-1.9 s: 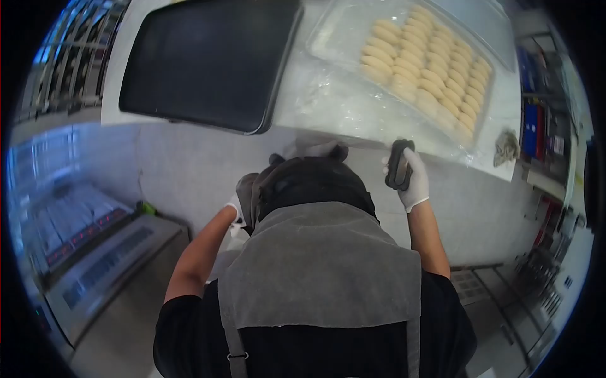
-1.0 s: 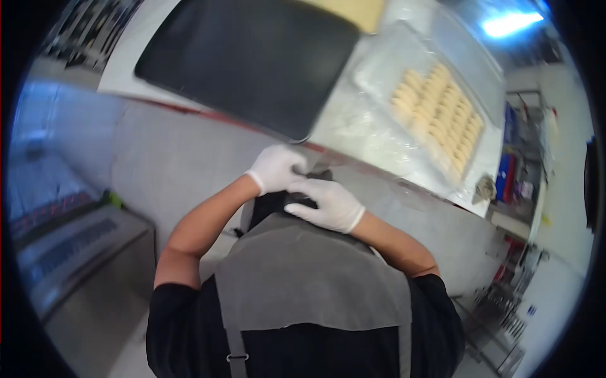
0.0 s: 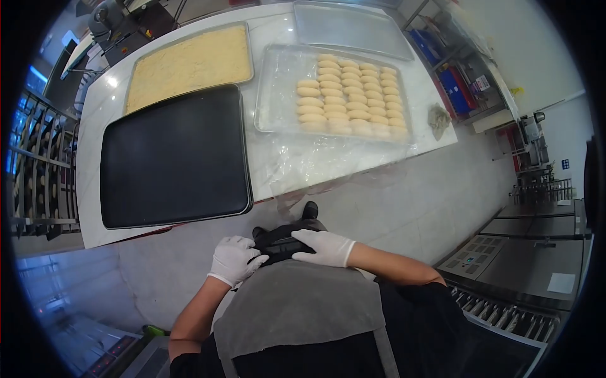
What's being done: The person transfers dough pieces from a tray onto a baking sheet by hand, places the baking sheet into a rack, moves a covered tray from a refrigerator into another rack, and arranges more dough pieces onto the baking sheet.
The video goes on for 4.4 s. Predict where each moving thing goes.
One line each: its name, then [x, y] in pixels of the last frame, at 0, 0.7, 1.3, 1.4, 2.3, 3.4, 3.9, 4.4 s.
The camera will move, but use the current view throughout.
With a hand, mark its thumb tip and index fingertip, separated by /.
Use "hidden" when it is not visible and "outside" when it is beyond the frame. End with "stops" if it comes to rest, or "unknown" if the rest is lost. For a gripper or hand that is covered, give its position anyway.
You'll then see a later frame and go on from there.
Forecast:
left hand: [262, 258]/[257, 253] [279, 277]/[277, 267] [278, 250]/[278, 242] [274, 249]/[275, 241] [270, 236]/[264, 246] [328, 103]/[327, 85] [347, 118]/[341, 110] [250, 105]/[251, 101]
right hand: [296, 252]/[293, 233] [292, 259]/[290, 235] [307, 265]/[298, 245] [305, 252]/[297, 231] [313, 203]/[309, 194] [357, 76]/[360, 76] [386, 98]/[389, 96] [371, 107]/[385, 99]

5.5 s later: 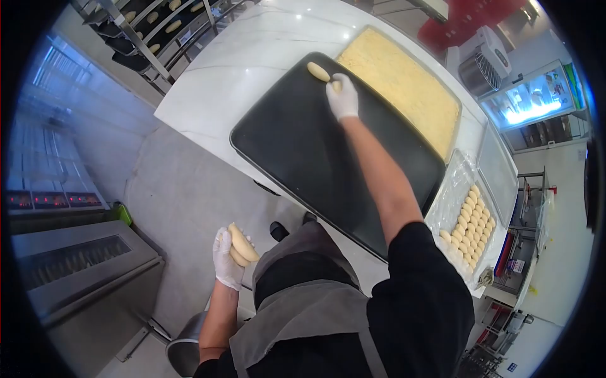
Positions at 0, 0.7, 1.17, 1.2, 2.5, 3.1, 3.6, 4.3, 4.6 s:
oval dough piece: [336, 86] [301, 96] [301, 96] [301, 96] [304, 97] [307, 113] stops
oval dough piece: [237, 254] [247, 151] [268, 140] [267, 138] [271, 147] hidden hidden [274, 131] [274, 131]
oval dough piece: [243, 243] [258, 141] [315, 130] [329, 132] [365, 105] stops
oval dough piece: hidden hidden hidden hidden hidden hidden [448, 237] [465, 260] [452, 277]
left hand: [224, 230]/[234, 227] [246, 122]/[252, 124] [276, 119]/[280, 117] [277, 118]/[281, 116] [274, 158]/[279, 137] [311, 146]/[324, 113] [367, 119]/[369, 99] [449, 249]/[456, 245] [447, 254]/[451, 249]
right hand: [325, 82]/[334, 79] [316, 76]/[330, 68] [307, 130]/[318, 123] [322, 129]/[328, 125] [298, 108]/[309, 96] [376, 163]/[399, 155] [445, 242]/[451, 236] [476, 258]/[474, 255] [463, 274]/[461, 270]

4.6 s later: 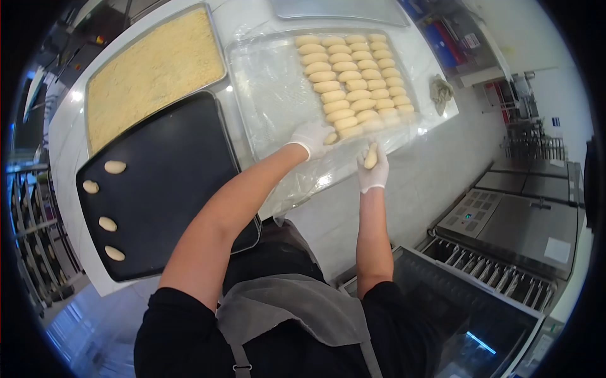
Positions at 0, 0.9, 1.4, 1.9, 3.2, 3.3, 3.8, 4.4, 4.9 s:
oval dough piece: [329, 138] [122, 206] [120, 206] [120, 203] [125, 202] stops
oval dough piece: [371, 156] [141, 245] [132, 235] stops
oval dough piece: hidden hidden hidden hidden [314, 36] [310, 37] [295, 39] [215, 197] [143, 149]
oval dough piece: hidden hidden hidden hidden [312, 46] [308, 47] [274, 96] [216, 207] [169, 224]
left hand: [331, 146]/[335, 131] [117, 202]/[99, 193] [111, 229]/[103, 215] [118, 234]/[107, 222] [236, 214]/[225, 200] [272, 211]/[267, 199] [276, 207]/[267, 191] [206, 205]/[202, 196] [160, 232]/[151, 223]
right hand: [379, 143]/[375, 137] [145, 252]/[133, 240] [134, 240]/[124, 229] [123, 213]/[127, 206] [311, 42]/[323, 37] [313, 35]/[320, 35] [289, 46]/[301, 38] [217, 212]/[212, 195] [143, 161]/[151, 143]

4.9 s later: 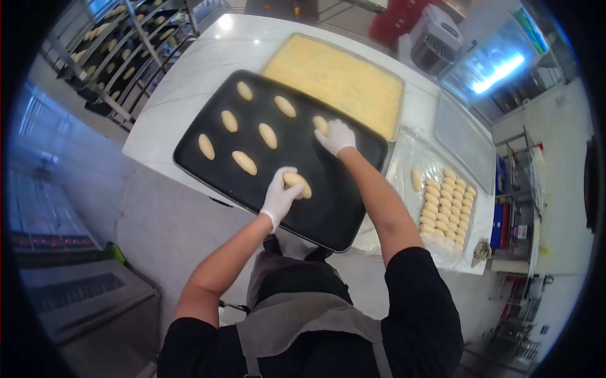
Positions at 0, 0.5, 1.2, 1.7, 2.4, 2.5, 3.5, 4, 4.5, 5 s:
oval dough piece: [321, 126] [330, 126] stops
oval dough piece: [297, 184] [318, 152] [313, 150] [313, 150] [313, 150] [313, 150] [313, 150] [318, 161] [316, 155] [316, 155]
oval dough piece: [417, 180] [417, 180] [334, 185] [273, 192] [289, 195] stops
oval dough piece: hidden hidden hidden [431, 187] [376, 186] [370, 183] [365, 145] [370, 148] stops
oval dough piece: hidden hidden hidden hidden [361, 184] [355, 180] [351, 177] [347, 180] [352, 183] [352, 183]
oval dough piece: hidden hidden hidden hidden hidden hidden hidden hidden [437, 202] [448, 220]
left hand: [299, 182]/[293, 170] [321, 151]/[317, 136] [378, 186]/[373, 174] [294, 190]/[279, 175] [363, 187]/[362, 182] [358, 182]/[359, 179] [345, 162]/[341, 149] [319, 169]/[325, 154] [429, 239]/[435, 220] [443, 226]/[445, 208]
right hand: [318, 132]/[330, 129] [337, 132]/[347, 132] [404, 194]/[407, 179] [428, 188]/[436, 179] [364, 188]/[381, 175] [361, 185]/[378, 172] [359, 148]/[369, 135] [342, 189]/[346, 167] [430, 209]/[437, 201] [452, 217]/[445, 212]

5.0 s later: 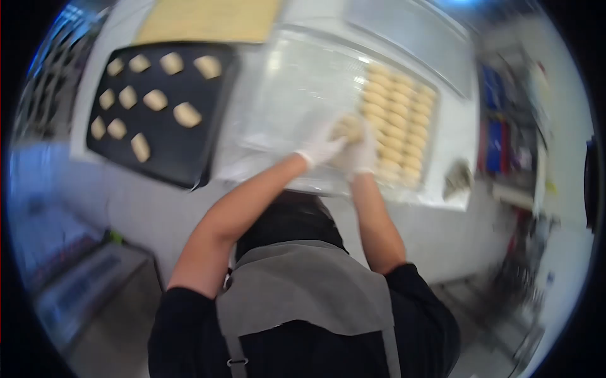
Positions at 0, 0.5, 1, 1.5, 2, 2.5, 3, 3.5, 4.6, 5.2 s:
black baking sheet: [159, 112] [159, 112] [160, 108] [168, 101] [164, 103] stops
oval dough piece: [347, 129] [178, 158] [155, 162] [155, 162] [155, 162] [176, 153] stops
clear plastic wrap: [336, 184] [287, 175] [322, 178] stops
left hand: [346, 139]/[348, 112] [185, 148]/[176, 143] [98, 151]/[90, 146] [89, 134]/[87, 131] [97, 124]/[93, 115] [103, 129]/[96, 117] [116, 144]/[118, 133] [125, 105]/[127, 87] [124, 67]/[121, 58] [163, 70]/[168, 51]
right hand: [364, 123]/[352, 117] [261, 172]/[262, 156] [198, 160]/[216, 166] [193, 168]/[193, 151] [211, 160]/[214, 156] [176, 168]/[183, 155] [136, 150]/[141, 137] [134, 108]/[138, 92] [200, 64]/[210, 58] [198, 67]/[211, 64]

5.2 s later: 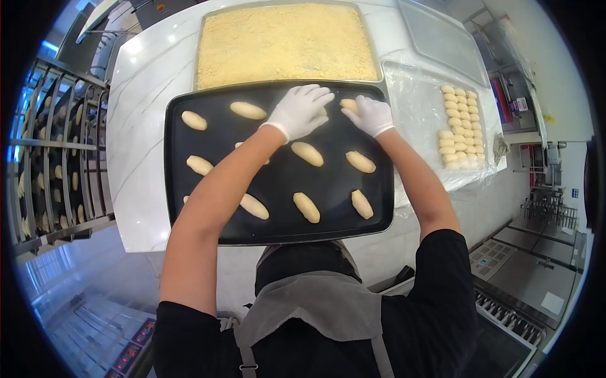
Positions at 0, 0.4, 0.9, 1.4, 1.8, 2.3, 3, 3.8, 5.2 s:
black baking sheet: [281, 163] [281, 163] [281, 163] [281, 163] [281, 163] [281, 163] [278, 159] [180, 335] [115, 227]
oval dough piece: [241, 146] [241, 146] [241, 146] [241, 146] [248, 154] [253, 156] [253, 156] [253, 156] hidden
left hand: [325, 118]/[331, 95] [344, 110]/[352, 102] [339, 107]/[353, 100] [202, 179]/[191, 156] [213, 176]/[192, 148] [212, 219]/[190, 195] [175, 222]/[172, 222] outside [122, 258]/[118, 248]
right hand: [346, 111]/[361, 107] [365, 121]/[368, 109] [370, 121]/[372, 103] [281, 183]/[277, 158] [250, 175]/[253, 152] [335, 191]/[351, 172] [400, 177]/[402, 175] [158, 273]/[154, 267] [142, 285]/[146, 281]

